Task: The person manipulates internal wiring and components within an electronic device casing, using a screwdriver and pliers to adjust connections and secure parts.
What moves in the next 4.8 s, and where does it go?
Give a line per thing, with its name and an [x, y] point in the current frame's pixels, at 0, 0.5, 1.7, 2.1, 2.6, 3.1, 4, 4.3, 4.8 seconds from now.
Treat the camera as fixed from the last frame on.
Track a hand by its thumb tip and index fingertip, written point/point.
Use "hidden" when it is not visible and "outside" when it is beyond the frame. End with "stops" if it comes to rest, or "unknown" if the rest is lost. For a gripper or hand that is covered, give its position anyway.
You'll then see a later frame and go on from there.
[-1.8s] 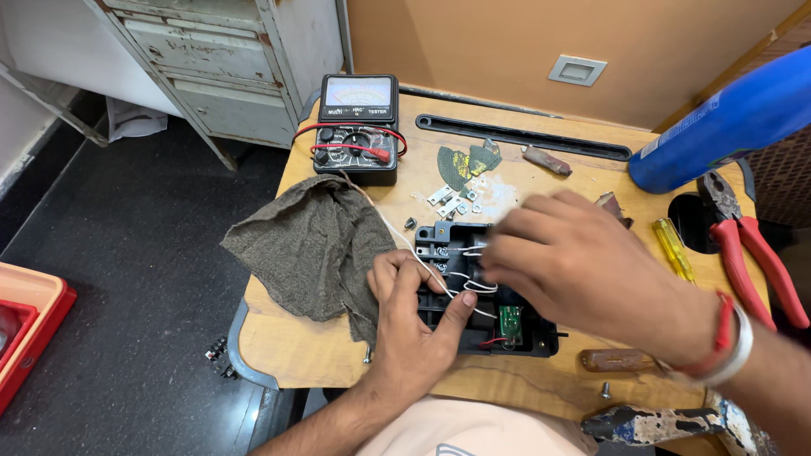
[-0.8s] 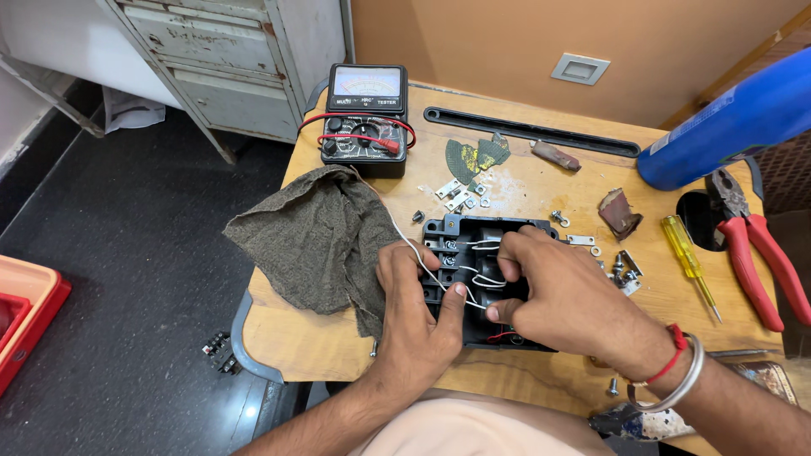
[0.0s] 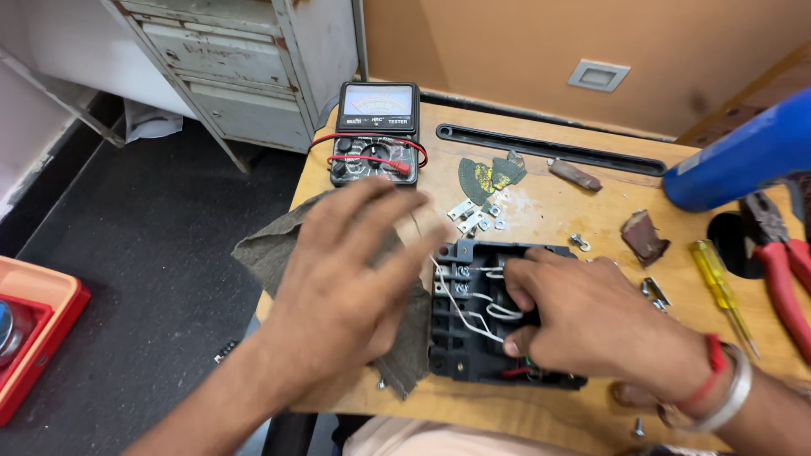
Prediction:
black plastic device casing: [502, 314] [513, 354] [489, 300] [487, 293] [493, 293] stops
white wire with stripped copper end: [450, 298] [455, 371] [441, 310] [443, 300] [446, 301] [460, 294] [464, 292] [461, 291] [479, 302]
left hand: [401, 278]/[433, 236] [436, 376]/[409, 347] [411, 294]/[406, 296] [413, 279]/[411, 276] [419, 277]/[413, 282] [438, 248]/[424, 274] [398, 310]/[409, 293] [411, 317]/[407, 306] [426, 334]/[426, 316]
right hand: [506, 347]/[529, 307] [530, 416]/[561, 367] [498, 339]/[526, 300] [492, 330]/[529, 298] [483, 330]/[531, 297] [489, 331]/[538, 309] [489, 327]/[539, 301] [491, 327]/[538, 299] [490, 319]/[535, 294]

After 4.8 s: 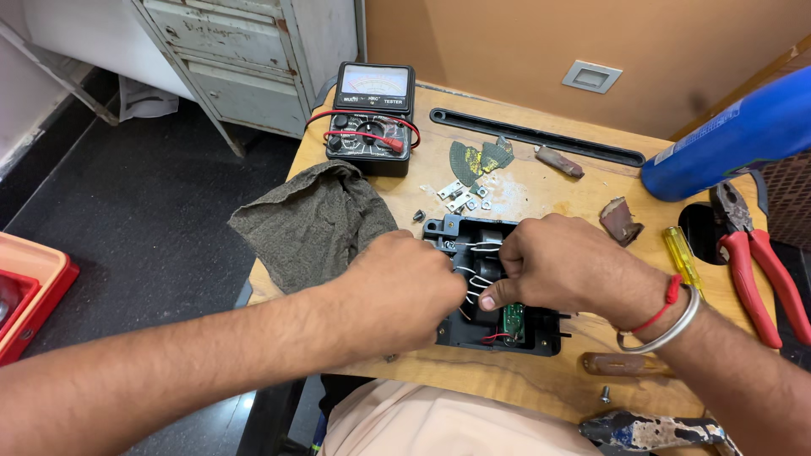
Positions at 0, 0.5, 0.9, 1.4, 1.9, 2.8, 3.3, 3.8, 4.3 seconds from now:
left hand: [417, 325]/[418, 307] [449, 323]/[452, 311] [442, 319]/[450, 304] [454, 329]/[454, 324] [447, 330]/[443, 319] [400, 291]/[398, 280] [405, 292]/[404, 280] [396, 312]/[404, 297] [394, 302]/[403, 295]
right hand: [482, 312]/[529, 287] [491, 314]/[529, 284] [489, 314]/[530, 283] [487, 311]/[534, 285] [485, 312]/[535, 283] [482, 315]/[540, 290] [484, 315]/[543, 294] [484, 317]/[537, 297] [512, 318]/[520, 300]

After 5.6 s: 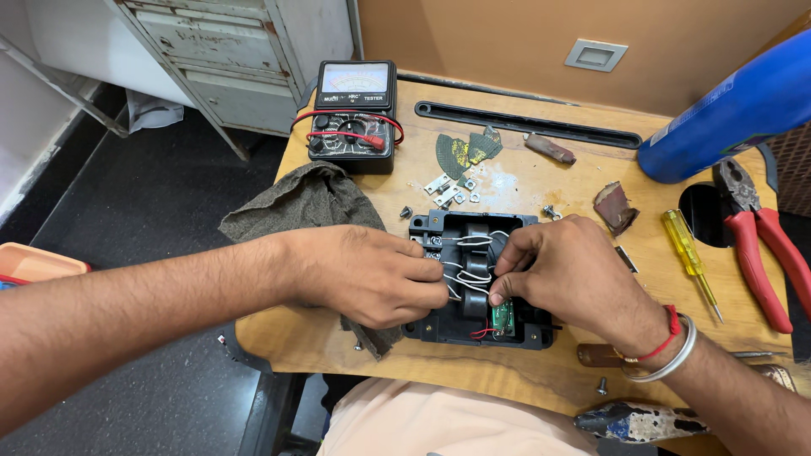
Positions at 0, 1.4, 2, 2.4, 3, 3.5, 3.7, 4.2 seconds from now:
left hand: [398, 307]/[396, 297] [424, 307]/[428, 298] [430, 307]/[428, 295] [427, 305]/[426, 293] [414, 309]/[416, 301] [368, 283]/[376, 272] [383, 277]/[390, 270] [383, 292]/[388, 281]
right hand: [493, 286]/[502, 277] [491, 306]/[500, 285] [494, 304]/[506, 290] [490, 307]/[495, 291] [488, 296]/[501, 282] stops

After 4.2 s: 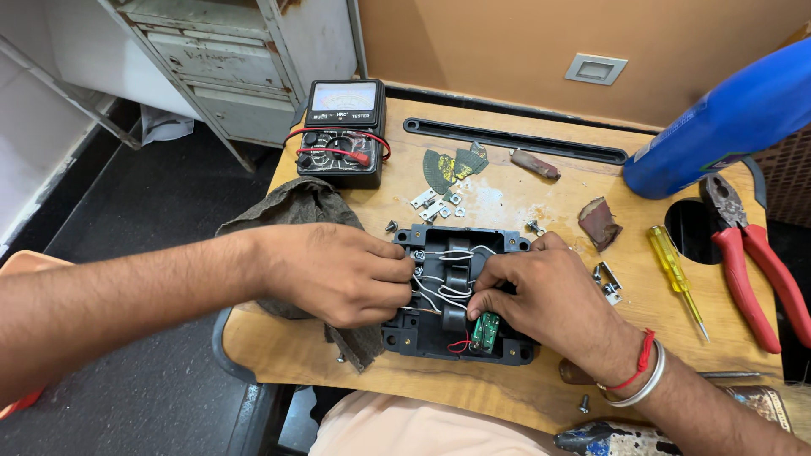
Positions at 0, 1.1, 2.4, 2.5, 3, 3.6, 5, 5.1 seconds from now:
white wire with stripped copper end: [436, 295] [438, 291] [443, 300] [445, 299] [447, 299] stops
yellow tester screwdriver: [674, 275] [674, 275] [674, 275] [674, 275] [658, 260] [511, 274] [476, 265] [478, 265]
left hand: [366, 307]/[370, 296] [380, 306]/[395, 299] [390, 310]/[406, 303] [392, 309]/[407, 303] [395, 312]/[409, 305] [397, 312]/[413, 306] stops
right hand: [468, 307]/[480, 298] [461, 306]/[477, 292] [573, 268]/[555, 246] [635, 249]/[639, 235] [656, 247]/[643, 197] [526, 268]/[522, 252] [499, 268]/[490, 244] [499, 278]/[487, 244]

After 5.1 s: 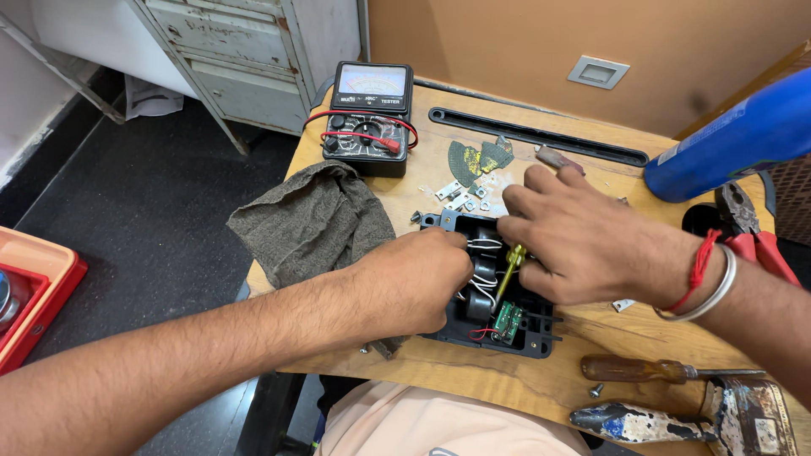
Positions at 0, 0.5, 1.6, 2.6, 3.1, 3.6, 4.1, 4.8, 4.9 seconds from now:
left hand: [429, 306]/[442, 292] [428, 303]/[443, 292] [434, 304]/[446, 292] [438, 305]/[450, 291] [434, 305]/[445, 294] [438, 305]/[452, 290] [437, 309]/[449, 292] [436, 291]/[460, 278] [427, 280]/[459, 254]
right hand: [531, 273]/[518, 239] [529, 286]/[534, 251] [523, 293]/[523, 266] [510, 287]/[515, 272] [508, 311]/[512, 274] [495, 307]/[512, 270] stops

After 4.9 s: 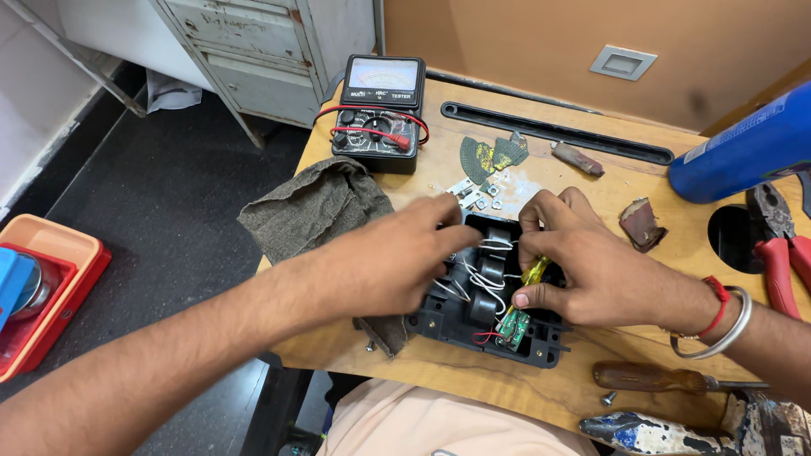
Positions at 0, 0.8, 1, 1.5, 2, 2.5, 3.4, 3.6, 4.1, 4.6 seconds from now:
white wire with stripped copper end: [482, 284] [484, 292] [482, 291] [491, 295] [492, 300] [493, 302] [497, 310] [489, 304] stops
left hand: [437, 280]/[471, 254] [429, 274]/[439, 263] [426, 273]/[434, 256] [433, 287]/[466, 276] [413, 293]/[423, 284] [428, 291]/[431, 279] [446, 282]/[462, 279] [414, 284]/[449, 282] [408, 303]/[425, 281] [425, 303]/[430, 278]

